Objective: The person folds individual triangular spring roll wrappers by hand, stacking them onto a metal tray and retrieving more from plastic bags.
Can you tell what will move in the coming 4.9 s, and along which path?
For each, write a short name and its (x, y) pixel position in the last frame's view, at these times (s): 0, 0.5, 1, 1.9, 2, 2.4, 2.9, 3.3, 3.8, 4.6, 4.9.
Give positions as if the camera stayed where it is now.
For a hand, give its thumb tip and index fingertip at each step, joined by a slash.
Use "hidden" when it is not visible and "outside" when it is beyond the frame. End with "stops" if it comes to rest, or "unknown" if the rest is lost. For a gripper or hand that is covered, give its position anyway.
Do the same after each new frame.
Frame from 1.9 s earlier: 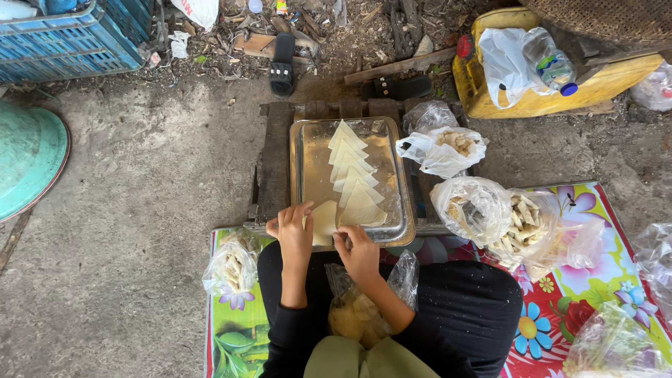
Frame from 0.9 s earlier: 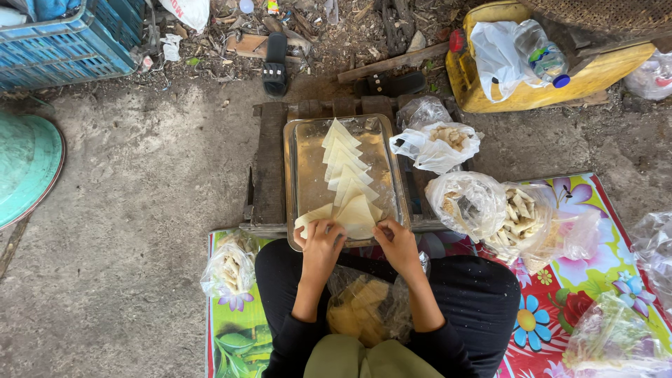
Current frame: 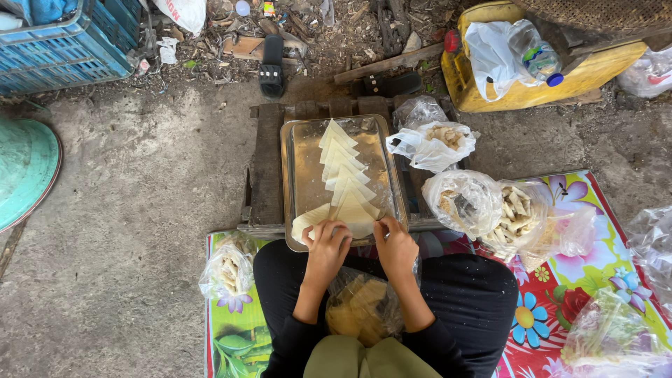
left hand: (350, 238)/(348, 235) (354, 238)/(352, 227) (351, 231)/(351, 221) (351, 234)/(353, 226) (352, 235)/(354, 226) (357, 233)/(357, 224) (369, 237)/(372, 228) (364, 235)/(366, 228) stops
right hand: (376, 223)/(382, 224) (407, 208)/(409, 201) (446, 135)/(441, 123) (439, 172)/(433, 158) (445, 169)/(439, 155) (448, 148)/(443, 139) (441, 151)/(436, 148) (441, 149)/(439, 139) (432, 152)/(428, 146) stops

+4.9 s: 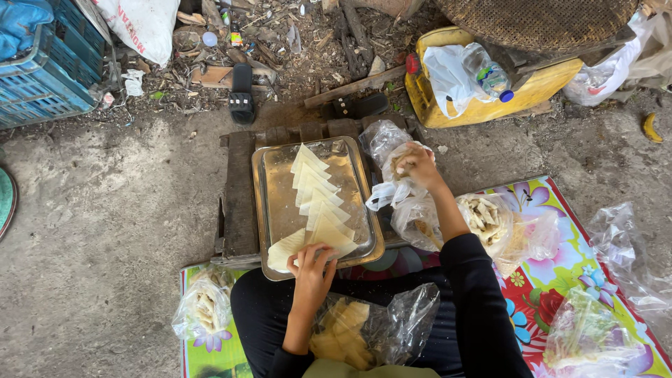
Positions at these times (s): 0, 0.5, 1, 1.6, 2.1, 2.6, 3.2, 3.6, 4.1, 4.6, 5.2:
left hand: (335, 262)/(336, 253) (323, 252)/(318, 239) (324, 248)/(308, 227) (324, 247)/(307, 227) (325, 245)/(307, 227) (327, 247)/(309, 225) (313, 229)/(309, 225) (314, 229)/(306, 210) stops
right hand: (400, 170)/(397, 167) (375, 203)/(354, 200) (347, 239)/(320, 228) (345, 237)/(318, 222) (343, 220)/(312, 201) (342, 196)/(314, 184) (334, 190)/(320, 178) (341, 212)/(314, 196) (343, 216)/(312, 203) (336, 201)/(310, 195) (332, 166)/(324, 165)

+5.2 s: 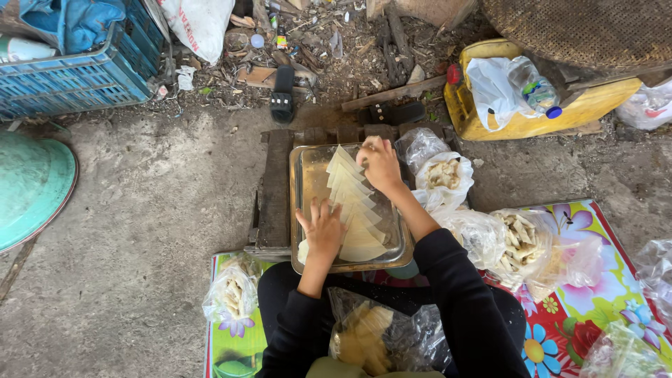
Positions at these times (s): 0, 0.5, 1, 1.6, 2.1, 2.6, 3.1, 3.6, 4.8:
triangular spring roll wrapper: (342, 161) (342, 161) (341, 160) (372, 167) (357, 172) (313, 167) stops
left hand: (345, 226)/(338, 207) (346, 231)/(339, 209) (339, 215)/(337, 210) (343, 192)/(337, 188) (348, 172)/(346, 169) (330, 158)/(317, 158) (375, 180)/(373, 175) (325, 197)/(324, 190) (321, 189)/(317, 176)
right hand: (369, 165)/(361, 164) (350, 167)/(347, 153) (371, 190)/(338, 165) (389, 172)/(369, 150) (371, 174)/(357, 149) (399, 168)/(388, 156) (442, 191)/(433, 183) (438, 191)/(434, 187) (359, 148)/(347, 135)

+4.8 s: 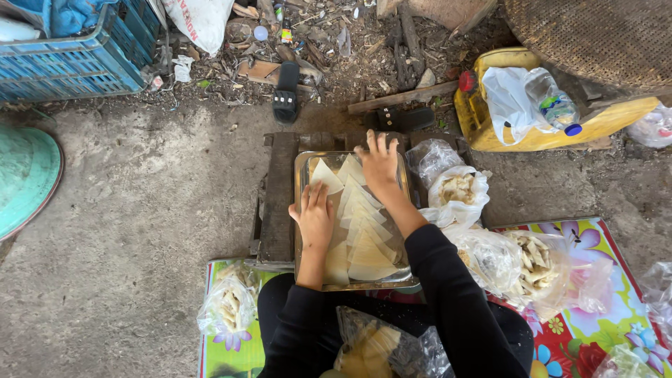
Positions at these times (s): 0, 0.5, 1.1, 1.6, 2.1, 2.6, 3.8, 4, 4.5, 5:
left hand: (329, 203)/(325, 188) (308, 209)/(310, 199) (292, 227)/(294, 222) (293, 231)/(293, 222) (329, 212)/(320, 194) (329, 212)/(322, 195) (341, 217)/(343, 205) (340, 215)/(341, 206) (356, 267)/(355, 264) (362, 279)/(355, 263)
right hand: (369, 159)/(356, 144) (469, 192)/(461, 178) (457, 205)/(448, 191) (471, 196)/(463, 182) (344, 178)/(323, 164) (347, 179)/(329, 159) (371, 209)/(353, 184) (375, 193)/(363, 174) (383, 258)/(364, 241) (469, 276)/(467, 265)

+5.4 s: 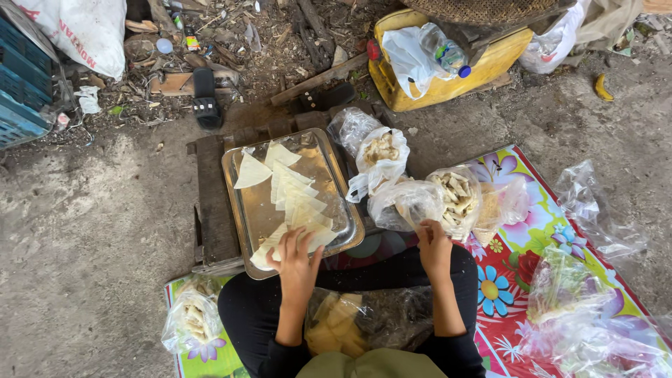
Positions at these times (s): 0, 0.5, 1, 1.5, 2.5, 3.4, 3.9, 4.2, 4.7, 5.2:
triangular spring roll wrapper: (315, 232) (315, 232) (315, 232) (315, 232) (316, 238) (309, 243) (305, 235) stops
small spoon: (413, 220) (411, 229) (321, 235) (319, 233) (412, 219) (405, 217) stops
left hand: (322, 247)/(311, 234) (306, 258)/(294, 238) (301, 256)/(293, 248) (305, 253)/(298, 248) (310, 254)/(305, 240) (305, 252)/(303, 245) (299, 237)/(296, 235) (299, 236)/(296, 231) (296, 238)/(296, 237) (295, 243)/(296, 238)
right hand: (420, 227)/(423, 222) (430, 240)/(432, 234) (338, 241)/(337, 232) (347, 246)/(333, 233) (420, 226)/(423, 219) (316, 258)/(314, 241) (309, 233)/(313, 231) (308, 244)/(308, 236) (304, 240)/(302, 233) (305, 239)/(304, 234)

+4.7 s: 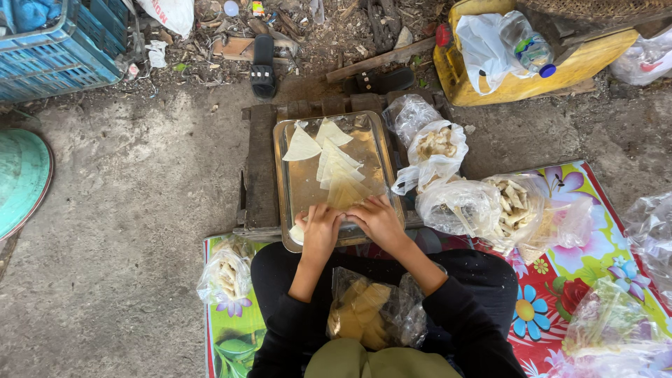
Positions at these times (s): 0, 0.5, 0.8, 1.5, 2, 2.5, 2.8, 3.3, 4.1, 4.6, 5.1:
triangular spring roll wrapper: (344, 214) (345, 213) (349, 205) (346, 203) (345, 198) (345, 198) (344, 194) (345, 194) (341, 190) (337, 188) (310, 173)
left hand: (342, 216)/(341, 214) (340, 220)/(341, 215) (339, 219)/(344, 210) (341, 213)/(344, 208) (336, 212)/(341, 206) (338, 210)/(342, 203) (337, 208)/(341, 202) (335, 208)/(339, 200) (338, 199)/(338, 193) (339, 199)/(337, 190) (306, 186)/(303, 181)
right hand: (349, 219)/(349, 212) (350, 218)/(350, 213) (354, 211)/(352, 206) (355, 212)/(353, 207) (355, 206)/(351, 202) (353, 204)/(349, 199) (351, 202)/(348, 199) (351, 200)/(349, 197) (350, 196)/(347, 190) (347, 189)/(348, 186) (355, 207)/(356, 204)

